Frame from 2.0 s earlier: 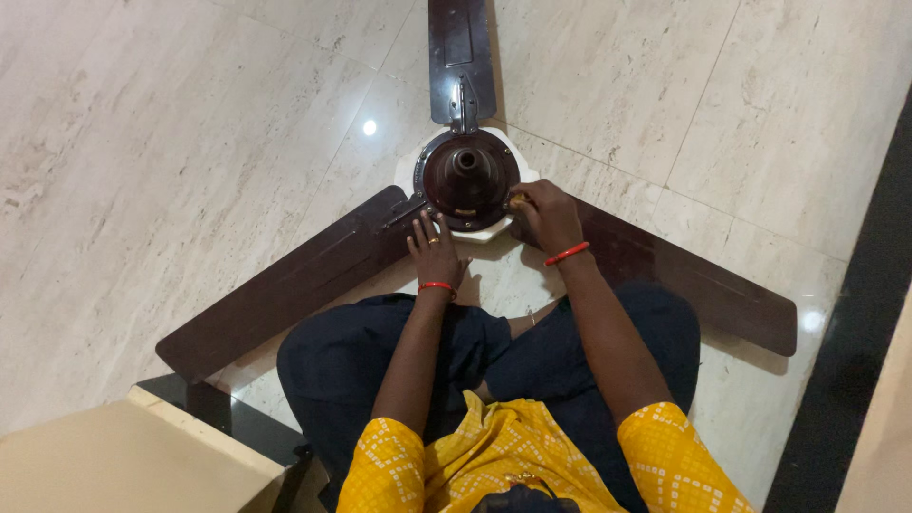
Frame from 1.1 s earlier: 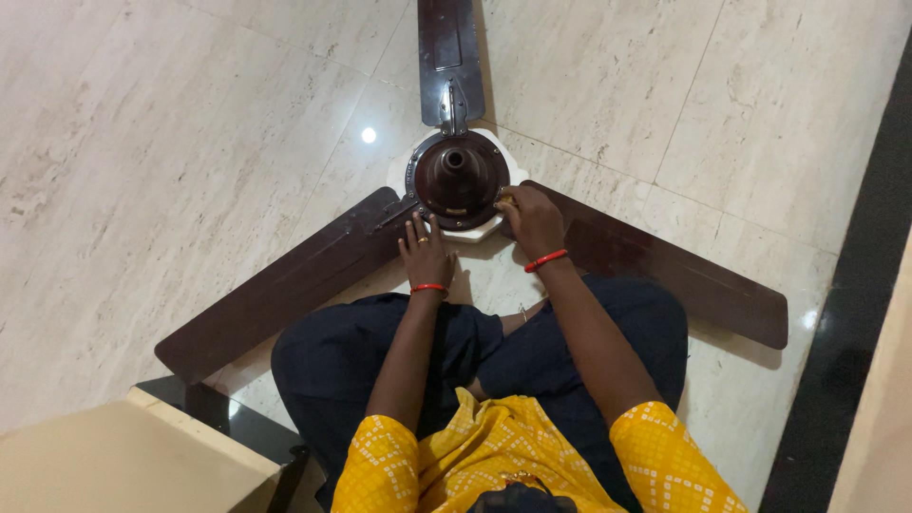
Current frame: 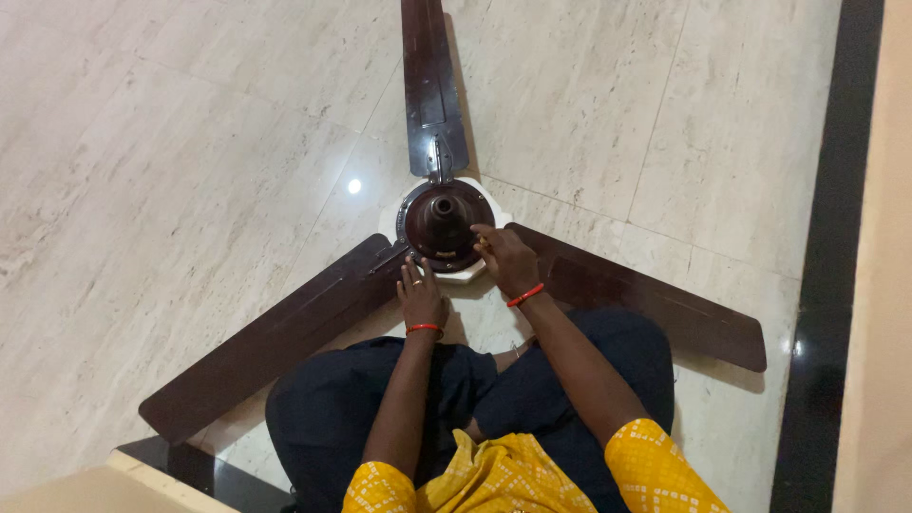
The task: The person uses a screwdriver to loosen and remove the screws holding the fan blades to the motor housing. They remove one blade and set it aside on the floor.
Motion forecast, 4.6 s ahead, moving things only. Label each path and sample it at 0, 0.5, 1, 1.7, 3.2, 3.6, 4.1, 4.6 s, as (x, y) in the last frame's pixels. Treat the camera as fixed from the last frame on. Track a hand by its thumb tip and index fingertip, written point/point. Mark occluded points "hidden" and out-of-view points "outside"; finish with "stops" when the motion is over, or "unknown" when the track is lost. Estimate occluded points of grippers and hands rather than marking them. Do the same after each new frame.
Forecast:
yellow screwdriver: (480, 241) (511, 303) (513, 272) (500, 290) (504, 255) (515, 238) (501, 243) (502, 237)
left hand: (446, 295)/(422, 259) (437, 282)/(407, 239) (406, 306)/(372, 247) (424, 295)/(395, 251) (397, 299)/(363, 252) (412, 287)/(366, 256) stops
right hand: (475, 248)/(474, 226) (487, 274)/(489, 270) (502, 278)/(508, 253) (491, 285)/(488, 271) (513, 239)/(516, 238) (515, 238)/(521, 223) (501, 241)/(504, 233) (498, 227)/(509, 226)

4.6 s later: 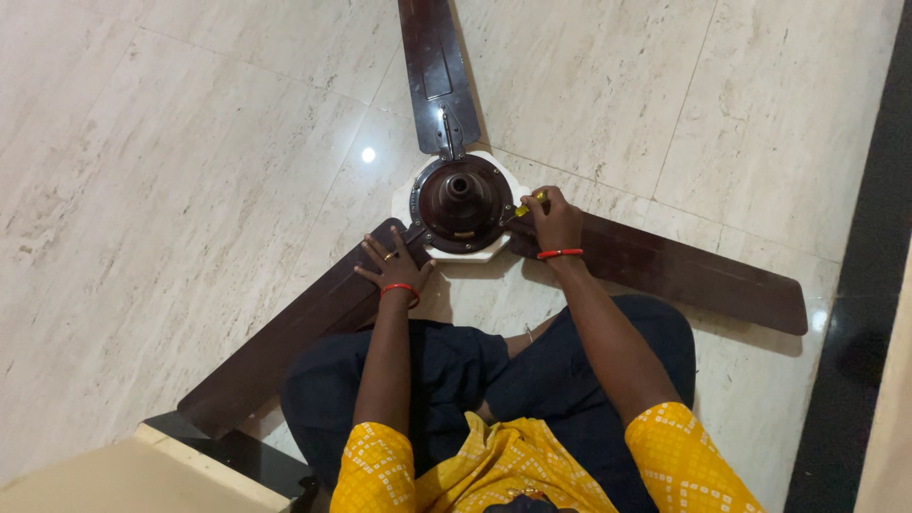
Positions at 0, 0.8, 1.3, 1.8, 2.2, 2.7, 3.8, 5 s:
yellow screwdriver: (527, 207) (512, 216) (507, 213) (511, 228) (514, 227) (520, 221) (508, 216) (511, 210)
right hand: (523, 196)/(535, 195) (511, 220)/(506, 204) (495, 207)/(515, 212) (504, 228)/(527, 235) (512, 218)/(543, 239) (519, 213)/(542, 221) (504, 219)/(513, 210) (514, 207)/(512, 193)

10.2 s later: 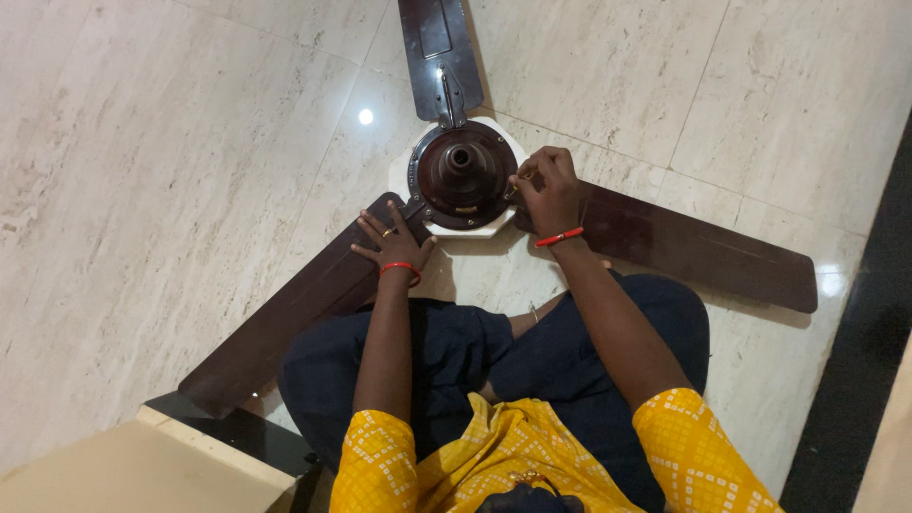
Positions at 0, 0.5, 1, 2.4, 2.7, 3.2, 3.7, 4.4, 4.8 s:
yellow screwdriver: (520, 180) (521, 178) (518, 184) (576, 153) (621, 153) (609, 165) (551, 212) (559, 168) (548, 171)
small metal screw: (506, 197) (505, 196) (505, 198) (509, 200) (523, 185) (492, 227) hidden hidden hidden
left hand: (436, 239)/(386, 202) (436, 239)/(386, 202) (436, 239)/(386, 202) (448, 239)/(425, 209) (515, 203)/(517, 184) (502, 232)/(492, 232) (484, 259)/(483, 256) (481, 267)/(484, 251) (486, 270)/(486, 249)
right hand: (518, 176)/(524, 168) (518, 177)/(520, 165) (518, 174)/(525, 163) (582, 142)/(601, 131) (631, 131)/(653, 121) (612, 142)/(630, 133) (539, 203)/(547, 190) (565, 157)/(574, 152) (552, 168)/(557, 160)

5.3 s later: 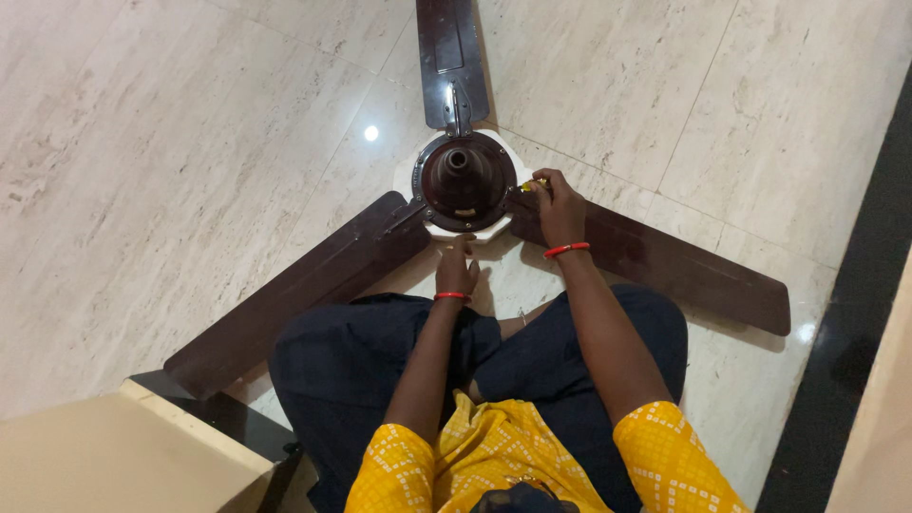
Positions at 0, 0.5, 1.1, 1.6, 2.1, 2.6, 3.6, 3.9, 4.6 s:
yellow screwdriver: (532, 185) (526, 188) (514, 195) (526, 184) (519, 188) (529, 185) (531, 185) (532, 186) (525, 187)
left hand: (477, 259)/(472, 240) (435, 235)/(395, 207) (436, 236)/(400, 208) (436, 236)/(398, 209) (437, 235)/(399, 208) (440, 236)/(401, 209) (475, 212)/(459, 180) (524, 200)/(533, 175) (524, 190)/(520, 182)
right hand: (534, 183)/(539, 175) (522, 190)/(527, 169) (518, 198)/(512, 186) (518, 185)/(531, 170) (522, 192)/(522, 177) (530, 183)/(537, 165) (536, 191)/(545, 145) (538, 193)/(542, 150) (527, 186)/(530, 172)

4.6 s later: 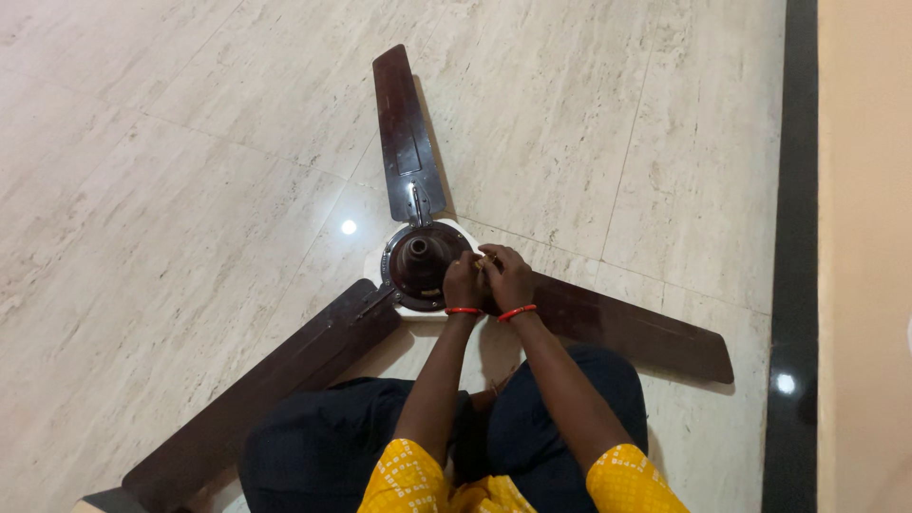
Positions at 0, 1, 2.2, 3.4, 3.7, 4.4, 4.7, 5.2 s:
left hand: (482, 265)/(478, 258) (493, 276)/(486, 263) (450, 274)/(427, 235) (440, 297)/(393, 271) stops

